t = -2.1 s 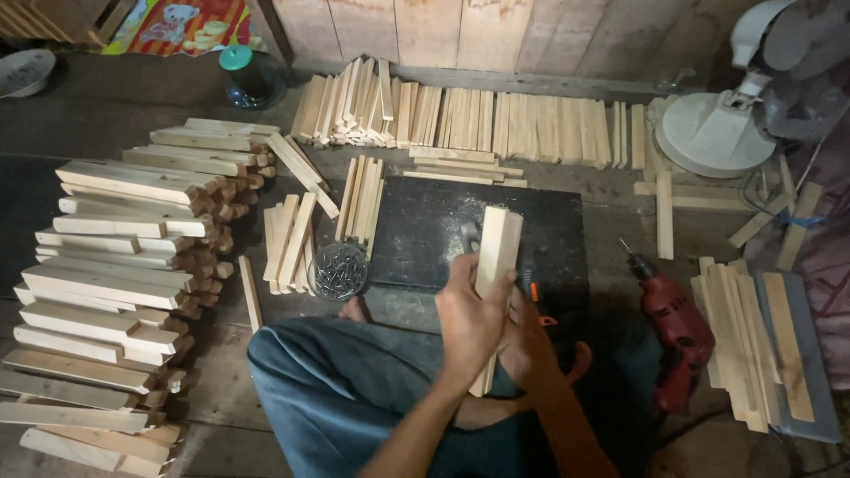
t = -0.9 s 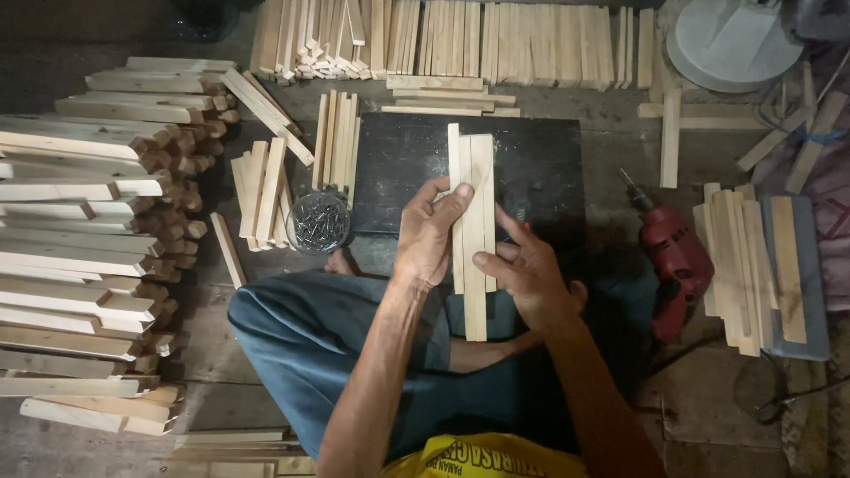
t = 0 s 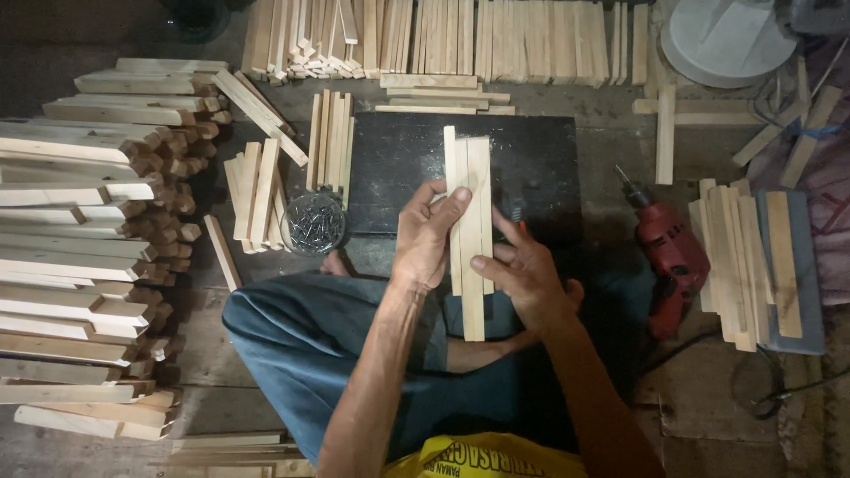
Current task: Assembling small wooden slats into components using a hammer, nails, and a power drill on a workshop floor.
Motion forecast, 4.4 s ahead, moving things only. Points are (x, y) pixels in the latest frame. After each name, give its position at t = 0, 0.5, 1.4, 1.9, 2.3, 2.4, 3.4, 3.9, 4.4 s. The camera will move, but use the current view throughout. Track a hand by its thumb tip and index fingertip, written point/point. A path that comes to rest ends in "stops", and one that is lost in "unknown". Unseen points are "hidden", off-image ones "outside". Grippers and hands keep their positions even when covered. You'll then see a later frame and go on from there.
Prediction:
pivoting wooden slat assembly: (470, 228) (470, 228) (464, 249) (455, 292) (460, 314) (453, 303) (437, 243) stops
red power drill: (671, 250) (671, 250) (671, 250) (671, 250) (671, 250) (671, 250) (671, 250) (671, 246) (688, 215)
left hand: (469, 192)/(464, 185) (471, 193)/(465, 187) (447, 214)/(456, 215) (440, 253)/(453, 258) (404, 254)/(453, 261) (417, 263)/(451, 259) (454, 198)/(439, 216) (450, 192)/(437, 210) (448, 194)/(430, 210)
right hand: (471, 261)/(489, 204) (472, 263)/(489, 204) (465, 268)/(480, 227) (472, 295)/(479, 250) (474, 253)/(480, 237) (465, 253)/(479, 245) (602, 233)/(618, 228) (697, 274)/(681, 278) (727, 253)/(691, 242)

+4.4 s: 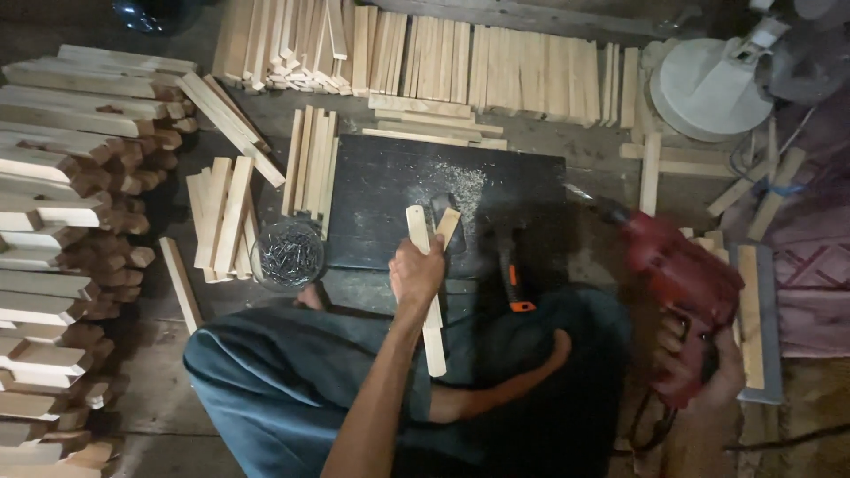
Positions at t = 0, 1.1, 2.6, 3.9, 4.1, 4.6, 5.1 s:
red power drill: (681, 281) (520, 242) (512, 236) (494, 211) (496, 214) (480, 218) (484, 234)
left hand: (439, 236)/(417, 249) (439, 233)/(417, 252) (437, 233)/(423, 256) (437, 241)/(419, 256) (440, 239)/(420, 260) (437, 240)/(422, 257) (430, 251)/(418, 253)
right hand: (720, 326)/(683, 308) (537, 271)/(550, 188) (525, 265)/(538, 181) (508, 244)/(521, 177) (508, 246)/(522, 184) (490, 243)/(509, 181) (487, 255)/(510, 186)

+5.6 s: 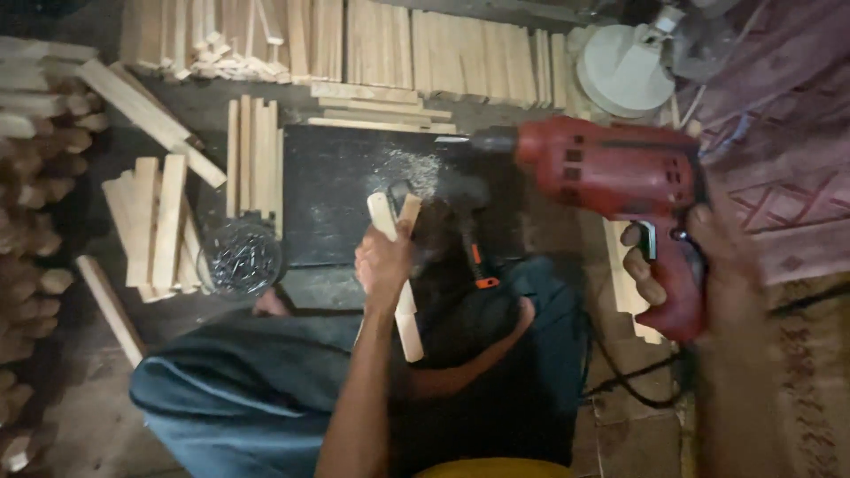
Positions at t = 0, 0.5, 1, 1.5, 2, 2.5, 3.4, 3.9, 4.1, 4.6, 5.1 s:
pivoting wooden slat assembly: (397, 272) (396, 269) (401, 272) (394, 259) (395, 254) (400, 272) (401, 273) (398, 275) (397, 276) (396, 279) (397, 241)
red power drill: (620, 179) (595, 259) (595, 264) (603, 274) stops
claw hammer with orange and black handle: (474, 250) (474, 250) (474, 250) (474, 250) (474, 250) (474, 250) (478, 240) (487, 220) (457, 229) (429, 229) (494, 245)
small metal nail: hidden hidden hidden hidden (231, 251) (399, 188) (415, 202) (413, 202) (412, 204) hidden hidden
left hand: (403, 220)/(384, 236) (399, 218)/(378, 234) (403, 216)/(384, 237) (401, 226)/(381, 236) (403, 223)/(385, 235) (407, 226)/(390, 234) (406, 221)/(385, 230) (402, 222)/(382, 231) (403, 223)/(383, 231) (408, 226)/(386, 234) (395, 266)/(369, 261)
right hand: (685, 213)/(647, 199) (628, 290)/(599, 283) (596, 285)/(613, 285) (227, 284)/(226, 282) (225, 271)/(223, 284) (386, 183)/(391, 174) (439, 233)/(459, 208) (477, 233)/(472, 215) (454, 225)/(454, 219) (428, 234)/(430, 228) (498, 239)/(487, 266)

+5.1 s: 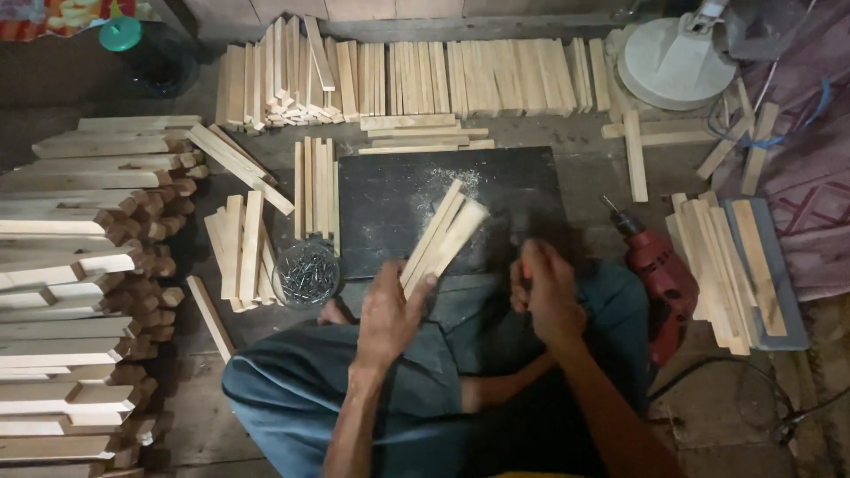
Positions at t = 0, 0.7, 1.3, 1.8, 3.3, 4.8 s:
pivoting wooden slat assembly: (433, 252) (416, 279) (416, 275) (414, 275) (402, 249) outside
claw hammer with orange and black handle: (525, 250) (473, 260) (527, 243) (548, 267) (430, 226) hidden
left hand: (431, 275)/(409, 272) (405, 296)/(395, 285) (399, 295)/(393, 289) (400, 297)/(395, 288) (405, 258)/(395, 281) outside
right hand: (529, 244)/(521, 271) (477, 272)/(479, 262) (527, 237)/(507, 270) (521, 270)/(509, 274) (417, 233)/(433, 243) unknown

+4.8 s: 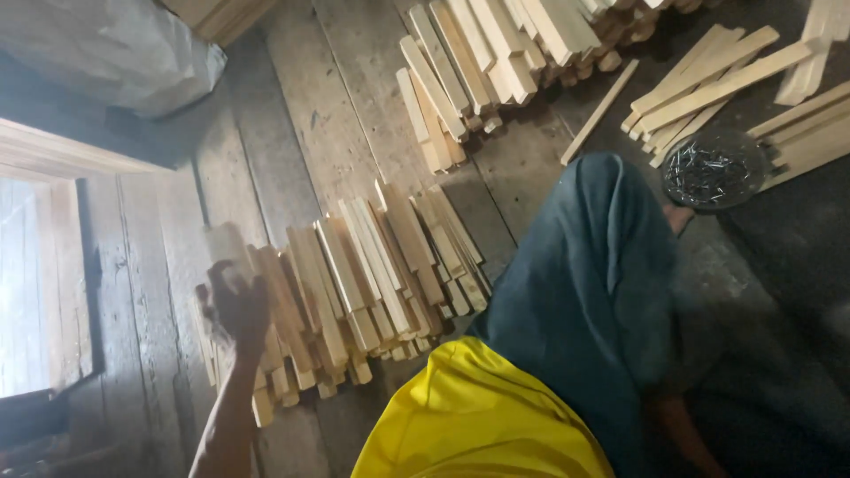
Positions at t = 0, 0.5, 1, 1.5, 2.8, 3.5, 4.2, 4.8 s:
pivoting wooden slat assembly: (231, 272) (195, 321) (195, 321) (195, 321) hidden hidden hidden hidden
stacked wooden slat component: (433, 88) (433, 88) (427, 100) (432, 75) outside outside outside outside
left hand: (263, 276)/(237, 264) (365, 191)/(356, 181) (446, 147)/(452, 153) (454, 160)/(453, 175) outside outside outside outside

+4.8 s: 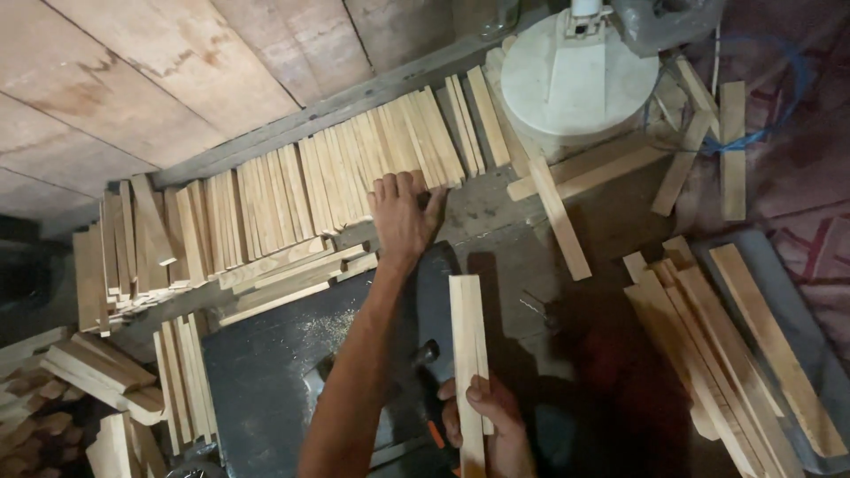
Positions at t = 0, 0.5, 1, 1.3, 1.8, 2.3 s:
stacked wooden slat component: (470, 376) (482, 369) (484, 364) (489, 364) (486, 365) (505, 377)
single flat wooden slat: (489, 117) (489, 117) (491, 109) (483, 112) (471, 117) (468, 152)
left hand: (445, 191)/(415, 182) (494, 157)/(482, 142) (521, 142)/(491, 148) (493, 143)/(479, 154) (487, 139)/(471, 154) (468, 175)/(471, 181)
right hand: (471, 383)/(444, 391) (484, 389)/(463, 365) (488, 385)/(470, 364) (493, 390)/(477, 370) (488, 390)/(468, 365) (514, 385)/(479, 374)

